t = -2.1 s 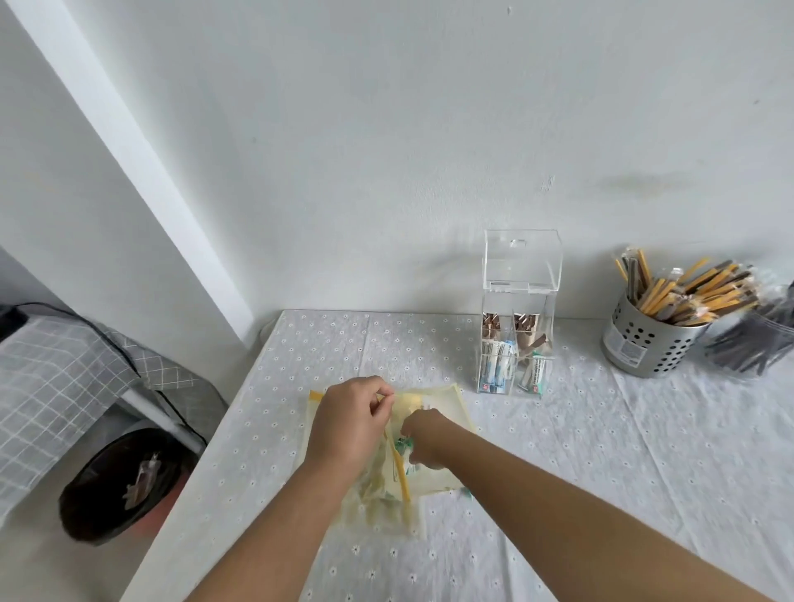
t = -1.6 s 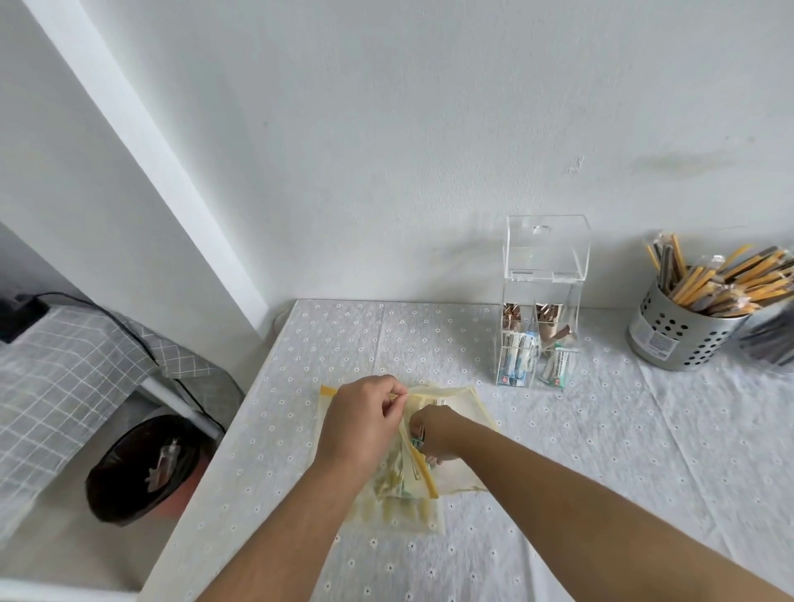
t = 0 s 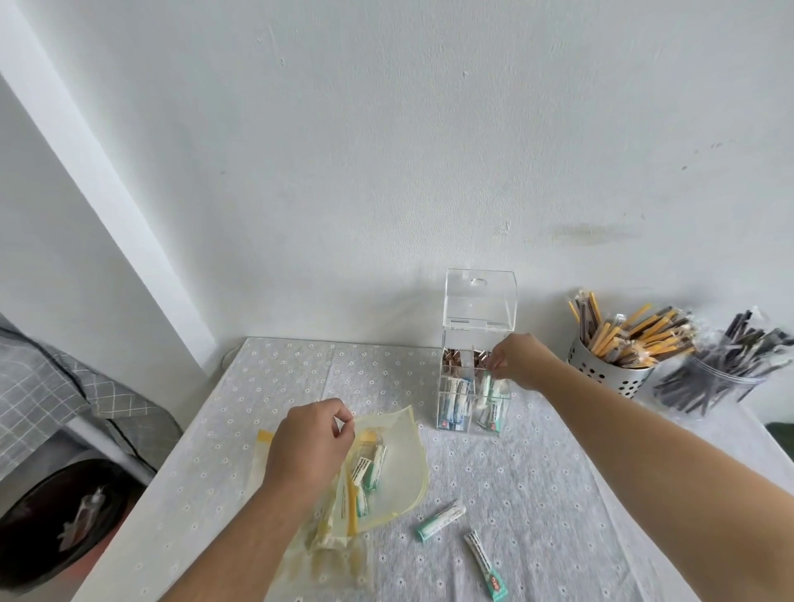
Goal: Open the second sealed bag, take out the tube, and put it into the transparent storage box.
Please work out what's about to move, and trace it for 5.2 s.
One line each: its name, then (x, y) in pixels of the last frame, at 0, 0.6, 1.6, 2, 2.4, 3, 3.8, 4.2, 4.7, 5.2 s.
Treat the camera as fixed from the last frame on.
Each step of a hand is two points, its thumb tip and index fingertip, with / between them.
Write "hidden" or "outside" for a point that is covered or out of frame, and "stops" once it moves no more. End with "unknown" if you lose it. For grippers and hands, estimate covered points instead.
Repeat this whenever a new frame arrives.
yellow zip bag: (367, 475) (365, 494) (344, 507) (347, 504) (360, 493) (370, 472) (377, 475) (377, 478) (377, 476) (361, 496)
white and green tube packet: (485, 385) (480, 411) (480, 411) (480, 411) (480, 411) (480, 411) (480, 411) hidden hidden hidden
white and green tube packet: (360, 473) (360, 473) (353, 492) (355, 479) (369, 467) (492, 354) (486, 370) (492, 391) (487, 400) (482, 410)
left hand: (350, 417)/(354, 419) (347, 423)/(350, 425) (326, 447)/(328, 447) (329, 440)/(333, 444) (338, 427)/(340, 435) (345, 418)/(350, 426) (355, 424)/(360, 430) (356, 426)/(361, 432) (354, 419)/(358, 425) (356, 434)/(358, 441)
right hand: (496, 377)/(490, 369) (376, 467)/(367, 457) (358, 489)/(347, 490) (353, 486)/(349, 481) (383, 453)/(374, 451) (507, 359)/(504, 355) (515, 361)/(494, 364) (512, 374)/(482, 379) (442, 394)/(432, 388) (370, 481)/(372, 471)

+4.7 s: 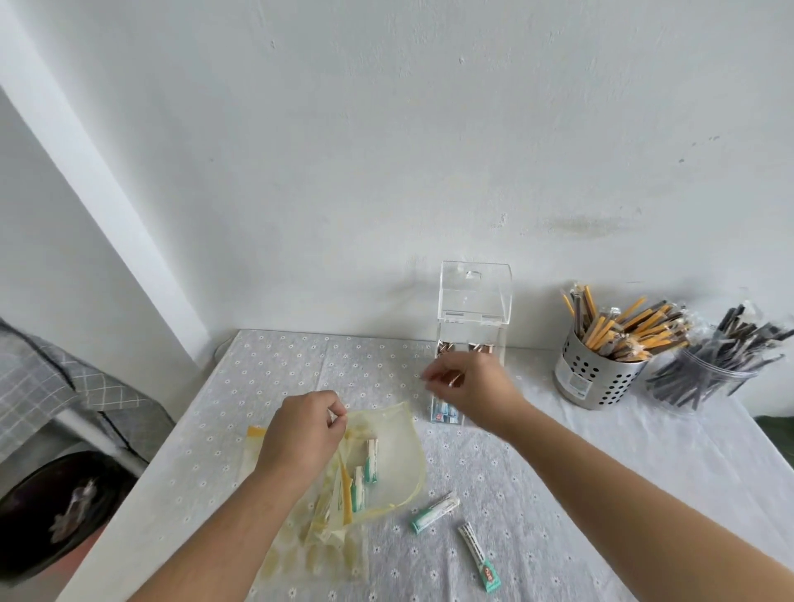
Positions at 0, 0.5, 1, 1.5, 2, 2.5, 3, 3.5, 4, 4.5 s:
yellow zip bag: (366, 469) (350, 490) (344, 488) (351, 486) (367, 472) stops
white and green tube packet: (372, 460) (361, 466) (353, 470) (367, 446) (494, 369) (482, 377) (482, 386) (479, 390) (478, 396) hidden
left hand: (343, 413)/(347, 419) (344, 428)/(347, 434) (338, 427)/(340, 434) (335, 420)/(337, 427) (335, 417)/(339, 423) (343, 417)/(348, 423) (345, 420)/(348, 425) (346, 422)/(350, 428) (344, 421)/(348, 426) (342, 414)/(347, 420)
right hand: (431, 387)/(422, 382) (360, 474)/(362, 464) (364, 472)/(362, 472) (364, 443)/(383, 458) (512, 349)/(508, 356) (489, 373)/(481, 367) (494, 358)/(476, 369) (487, 370)/(475, 371) (483, 379)/(480, 378) (413, 401)/(405, 401)

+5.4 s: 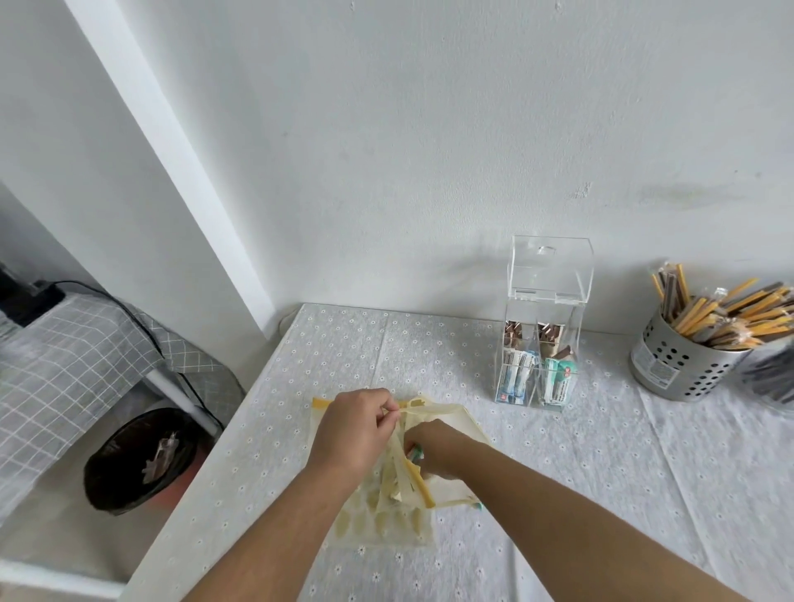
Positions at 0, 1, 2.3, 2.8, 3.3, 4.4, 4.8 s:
yellow zip bag: (416, 459) (431, 442) (441, 444) (441, 444) (406, 414) (361, 455) (364, 474)
white and green tube packet: (416, 457) (540, 344) (554, 367) (553, 380) (553, 380) hidden hidden
left hand: (398, 406)/(399, 409) (401, 388)/(407, 395) (419, 390)/(422, 396) (416, 388)/(420, 396) (379, 375)/(377, 366) (350, 460)/(350, 428) (345, 485)/(344, 442)
right hand: (424, 469)/(409, 455) (552, 343)/(548, 337) (554, 368)/(551, 363) (564, 333)/(561, 337) (416, 442)/(436, 386) (371, 447)/(372, 412) (371, 484)/(388, 455)

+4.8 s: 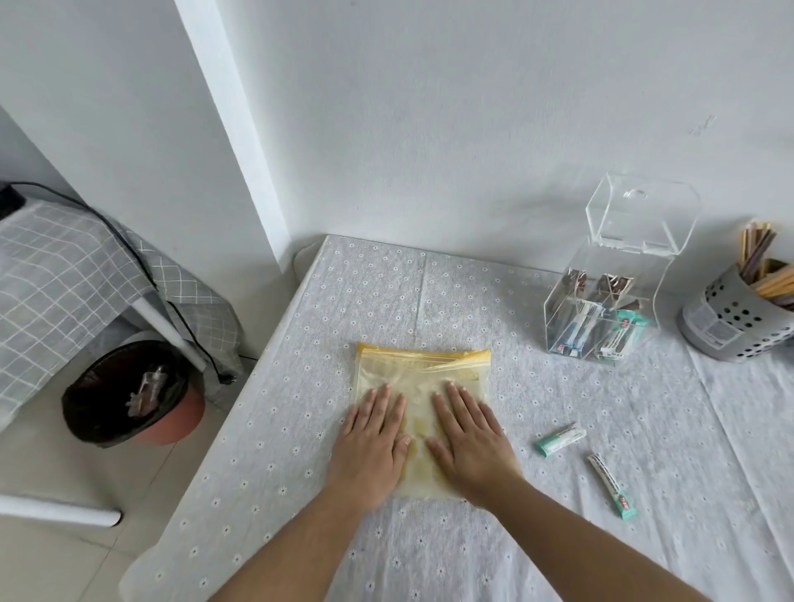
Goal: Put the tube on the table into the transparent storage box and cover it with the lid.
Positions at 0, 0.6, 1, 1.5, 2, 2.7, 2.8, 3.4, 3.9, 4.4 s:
yellow zip bag: (421, 420) (466, 361) stops
white and green tube packet: (561, 438) (561, 438) (565, 443) (590, 385) (598, 318) (611, 293) (621, 285) (629, 310) (622, 315) (620, 320)
white and green tube packet: (610, 485) (610, 485) (607, 486) (678, 385) (653, 305) (615, 323) (617, 323) (640, 330) stops
left hand: (407, 431)/(399, 386) (498, 426)/(497, 392) (564, 447)/(554, 436) (585, 389)/(599, 383) (601, 319)/(616, 313) (604, 285)/(619, 281) (615, 277)/(624, 273) (639, 296)/(643, 288) (633, 299)/(629, 294) (626, 302)/(622, 299)
right hand: (431, 430)/(440, 401) (598, 437)/(586, 431) (607, 490)/(608, 481) (686, 387)/(688, 386) (663, 303)/(645, 306) (650, 318)/(629, 319) (648, 315)/(629, 316) (665, 319)/(651, 318) (666, 313)/(652, 311) (657, 311)/(646, 313)

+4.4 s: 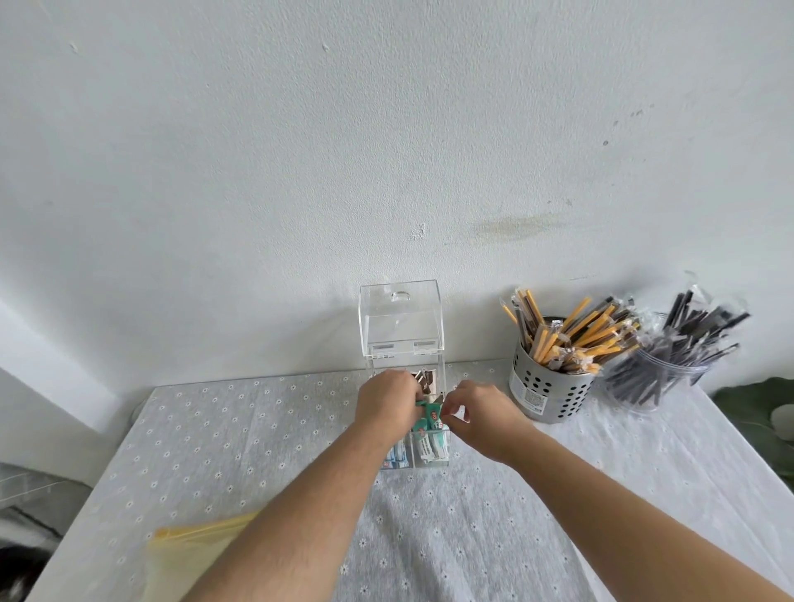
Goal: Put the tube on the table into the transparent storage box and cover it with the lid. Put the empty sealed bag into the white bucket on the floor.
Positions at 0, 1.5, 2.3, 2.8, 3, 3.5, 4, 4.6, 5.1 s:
yellow zip bag: (189, 559) (189, 559) (189, 559) (189, 559) (189, 559) (189, 559) outside outside hidden
clear lidded storage box: (411, 410) (408, 412) (406, 375) (404, 362) (405, 364) (383, 382) (383, 382) (383, 382) hidden
left hand: (421, 402)/(420, 398) (384, 434)/(366, 399) (386, 372)/(387, 355) (384, 359)/(386, 341) (389, 362)/(387, 339) (207, 586)/(186, 539) outside/(142, 583) outside outside
right hand: (441, 410)/(437, 412) (441, 421)/(452, 413) (440, 379)/(435, 369) (440, 363)/(434, 355) (436, 352)/(430, 344) (301, 573)/(312, 529) (294, 582)/(318, 546) outside unknown

